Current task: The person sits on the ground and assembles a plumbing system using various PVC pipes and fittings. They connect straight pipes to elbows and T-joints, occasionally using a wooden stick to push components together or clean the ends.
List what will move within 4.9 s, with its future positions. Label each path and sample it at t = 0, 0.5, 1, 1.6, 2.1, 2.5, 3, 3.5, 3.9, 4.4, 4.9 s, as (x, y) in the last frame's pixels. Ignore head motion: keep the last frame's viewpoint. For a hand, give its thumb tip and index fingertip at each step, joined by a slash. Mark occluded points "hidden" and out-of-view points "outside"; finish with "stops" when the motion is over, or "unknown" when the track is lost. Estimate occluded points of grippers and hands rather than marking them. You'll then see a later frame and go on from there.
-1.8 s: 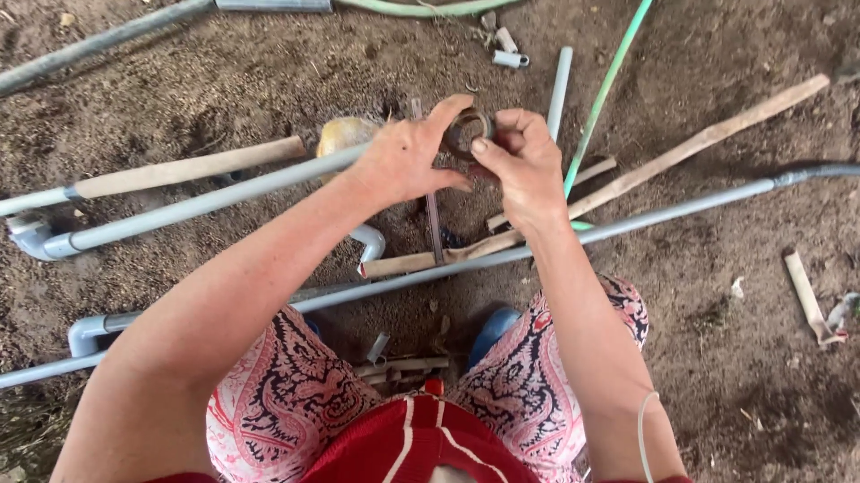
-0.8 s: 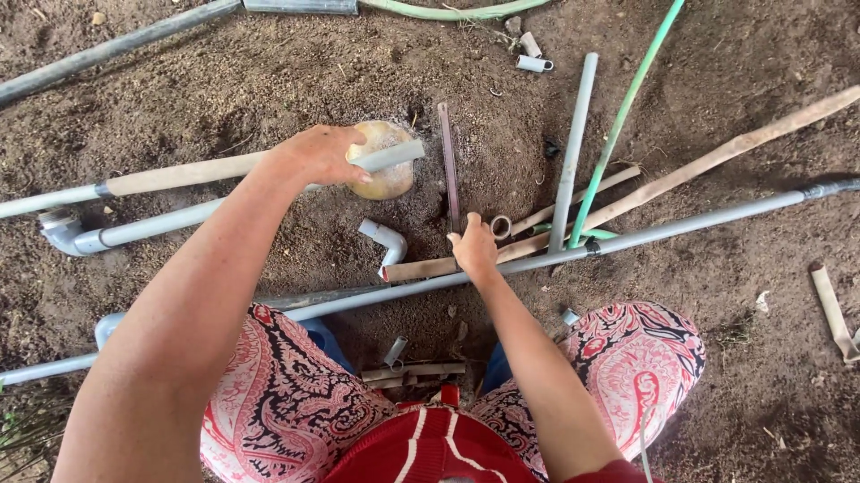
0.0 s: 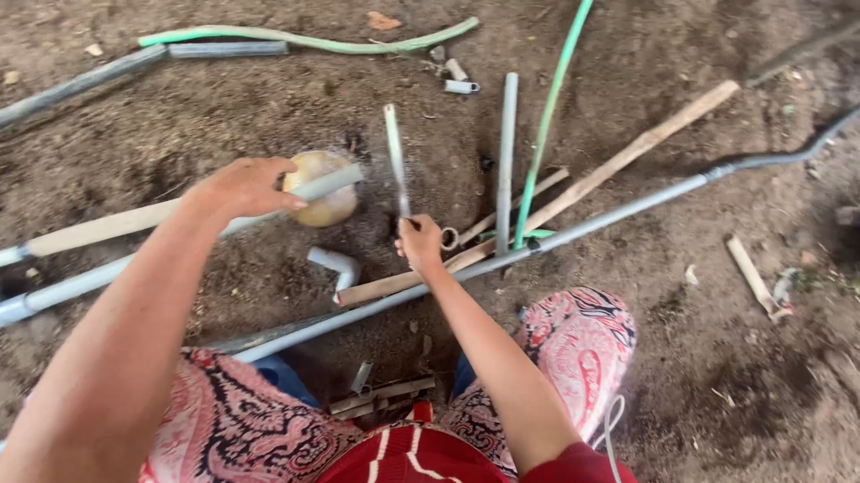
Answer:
long gray PVC pipe with elbow: (155, 255) (172, 247) (206, 233) (241, 220) (250, 217) (247, 215) (253, 215) (255, 212) (249, 210) (246, 212) (209, 226)
reddish hacksaw blade: (398, 168) (395, 197) stops
short light gray PVC pipe: (507, 164) (507, 164) (507, 164) (507, 164) (514, 150) (459, 134) (503, 157) (502, 137) (517, 128) (537, 138) (537, 138)
short tan hose piece: (515, 204) (515, 204) (515, 204) (515, 204) (515, 204) (515, 204) (515, 204) (515, 204) (515, 204) (519, 194) (596, 93)
left hand: (300, 201)/(288, 168) (312, 207)/(304, 174) (315, 208)/(310, 181) (323, 204)/(323, 176) (327, 199)/(321, 176) (325, 199)/(322, 176) (322, 197)/(319, 172) (323, 196)/(321, 174) (321, 196)/(318, 173) (324, 196)/(317, 169) (367, 186)/(368, 153)
right hand: (403, 221)/(406, 223) (481, 173)/(483, 160) (528, 198)/(535, 192) (528, 195)/(530, 193) (493, 195)/(513, 193) (471, 193)/(486, 182) (534, 201)/(534, 201) (511, 196)/(510, 197) (509, 198)/(511, 200) (502, 200)/(507, 193) (546, 118)/(562, 97)

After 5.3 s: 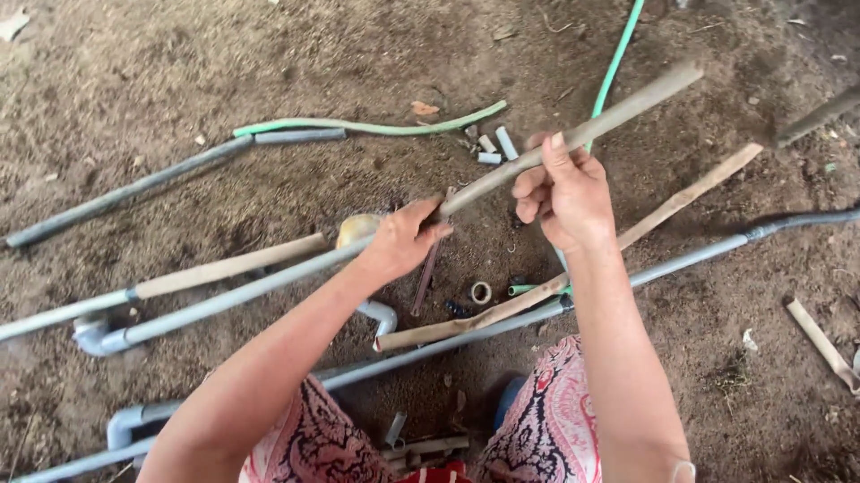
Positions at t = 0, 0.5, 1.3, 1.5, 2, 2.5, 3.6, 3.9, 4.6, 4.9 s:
long gray PVC pipe with elbow: (255, 288) (267, 287) (273, 283) (273, 283) (277, 281) (271, 285) stops
short tan hose piece: (571, 138) (587, 177) (535, 185) (536, 182) (532, 185) (508, 191) (477, 215) (484, 213) (477, 212) (479, 220)
left hand: (450, 234)/(445, 204) (468, 231)/(466, 220) (461, 230)/(459, 219) (464, 220)/(459, 203) (470, 222)/(466, 208) (447, 223)/(444, 212) (457, 229)/(456, 220) (469, 232)/(468, 222) (464, 230)/(461, 214) (470, 234)/(470, 223)
right hand: (553, 134)/(532, 143) (457, 213)/(465, 205) (466, 208)/(471, 198) (481, 200)/(486, 187) (471, 203)/(476, 192) (487, 195)/(490, 184) (473, 204)/(479, 201) (469, 213)/(475, 207) (472, 209)/(475, 204) (473, 213)/(479, 212)

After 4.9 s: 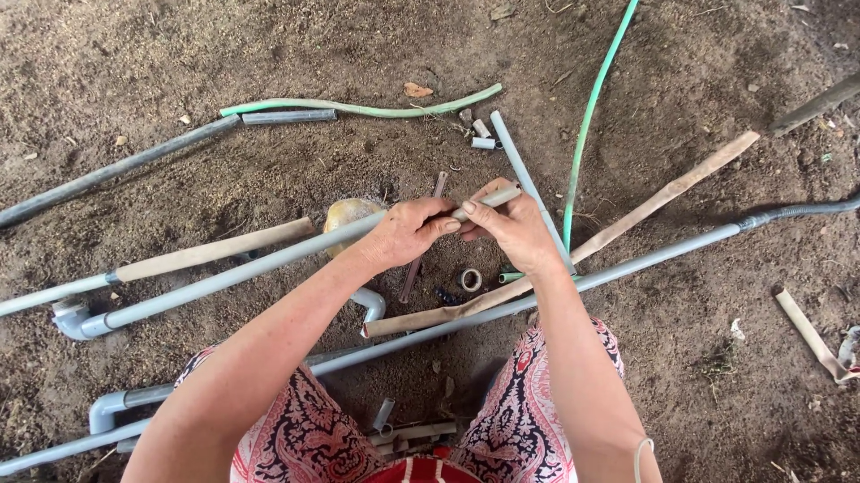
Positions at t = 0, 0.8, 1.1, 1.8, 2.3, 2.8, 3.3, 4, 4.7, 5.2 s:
short tan hose piece: (460, 212) (454, 208) (456, 206) (454, 200) (478, 199) (480, 192) (507, 185) (531, 175) (585, 163) (602, 151)
left hand: (457, 224)/(458, 214) (454, 208)/(458, 208) (449, 215)/(450, 212) (434, 210)/(435, 208) (451, 216)/(450, 213) (433, 215)/(435, 221) (451, 216)/(450, 207) (441, 230)/(422, 223) (454, 217)/(453, 208) (452, 228)/(452, 228)
right hand: (460, 203)/(466, 202) (463, 197)/(465, 195) (470, 194)/(467, 190) (501, 176)/(499, 176) (457, 200)/(464, 195) (493, 179)/(494, 173) (454, 202)/(465, 191) (522, 178)/(523, 164) (452, 201)/(461, 187) (441, 205)/(453, 197)

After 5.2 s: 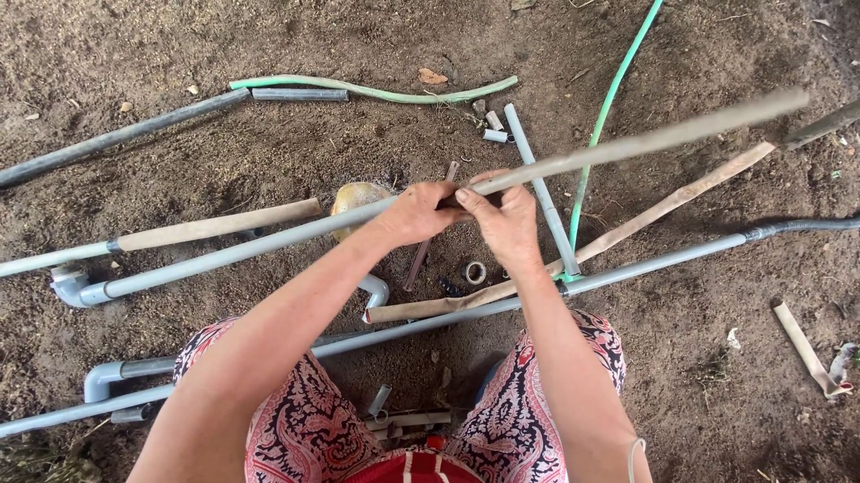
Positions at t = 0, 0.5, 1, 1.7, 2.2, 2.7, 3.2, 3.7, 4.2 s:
long gray PVC pipe with elbow: (246, 250) (250, 249) (246, 251) (250, 252) (232, 257) (221, 248) (230, 257) (233, 255) (232, 247)
short tan hose piece: (625, 148) (651, 150) (607, 138) (627, 152) (634, 151) (586, 149) (543, 180) (506, 149) (492, 119)
left hand: (464, 216)/(464, 216) (464, 214)/(463, 209) (458, 209)/(453, 222) (466, 218)/(454, 216) (363, 228)/(353, 207) (345, 217)/(338, 194) (355, 227)/(351, 208) (373, 229)/(367, 203) (380, 221)/(380, 197)
right hand: (456, 192)/(469, 185) (458, 197)/(472, 187) (448, 196)/(459, 191) (459, 195)/(470, 189) (493, 178)/(498, 176) (460, 190)/(467, 193) (449, 203)/(453, 210) (443, 212)/(449, 211) (496, 177)/(504, 174)

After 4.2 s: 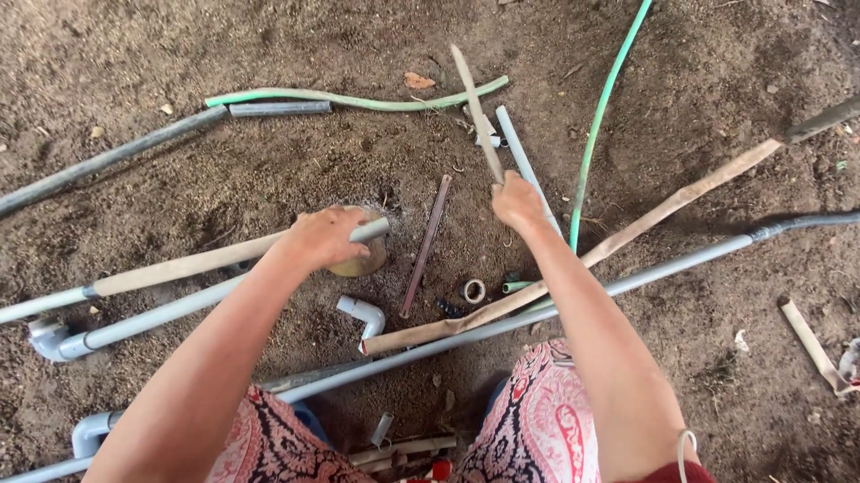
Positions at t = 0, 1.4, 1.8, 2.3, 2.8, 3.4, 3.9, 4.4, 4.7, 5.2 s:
long gray PVC pipe with elbow: (212, 294) (247, 352) stops
short tan hose piece: (482, 131) (494, 114) (483, 130) (483, 122) (493, 119) (527, 159) (518, 208) (511, 232) stops
short dark gray pipe: (279, 109) (279, 109) (279, 109) (282, 113) (273, 133) (383, 130) (388, 159) (395, 199) (401, 231) (423, 185)
left hand: (370, 253)/(368, 225) (347, 280)/(344, 243) (310, 175)/(306, 162) (304, 121)/(295, 103) (296, 143)/(290, 126) (398, 140)/(381, 121) unknown
right hand: (490, 193)/(498, 188) (499, 173)/(504, 170) (460, 210)/(481, 205) (464, 214)/(479, 208) (465, 213)/(480, 206) (474, 217)/(491, 213) (534, 266)/(540, 246) (482, 262)/(485, 231) (501, 223)/(498, 218) (419, 246)/(430, 221)

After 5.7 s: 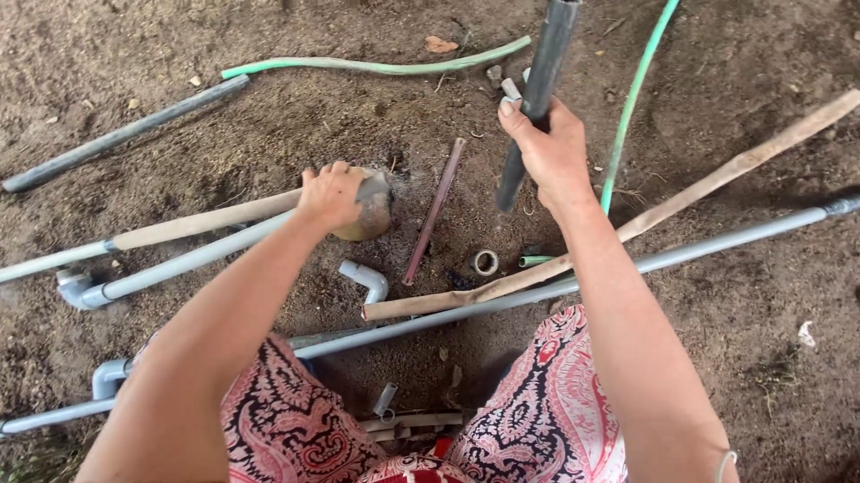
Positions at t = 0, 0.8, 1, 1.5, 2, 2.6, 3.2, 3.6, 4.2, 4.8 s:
long gray PVC pipe with elbow: (222, 248) (186, 206) (232, 209) (247, 221) (246, 221) (245, 215) (238, 225) (238, 231) (246, 225) (235, 223)
short dark gray pipe: (535, 105) (514, 168) (489, 182) (526, 189) (520, 188) (514, 189) (508, 191) (512, 189) (507, 190) (489, 171)
left hand: (360, 203)/(359, 182) (382, 211)/(378, 192) (398, 205)/(391, 185) (403, 227)/(397, 199) (404, 220)/(400, 194) (406, 218)/(403, 186) (425, 212)/(408, 188) (417, 217)/(399, 199) (432, 218)/(419, 185) (414, 192)/(412, 174)
right hand: (499, 104)/(512, 110) (481, 149)/(494, 155) (473, 209)/(474, 172) (499, 208)/(469, 180) (497, 203)/(461, 172) (483, 204)/(458, 175) (482, 208)/(456, 175) (482, 205)/(461, 169) (484, 206)/(456, 178) (460, 194)/(466, 197)

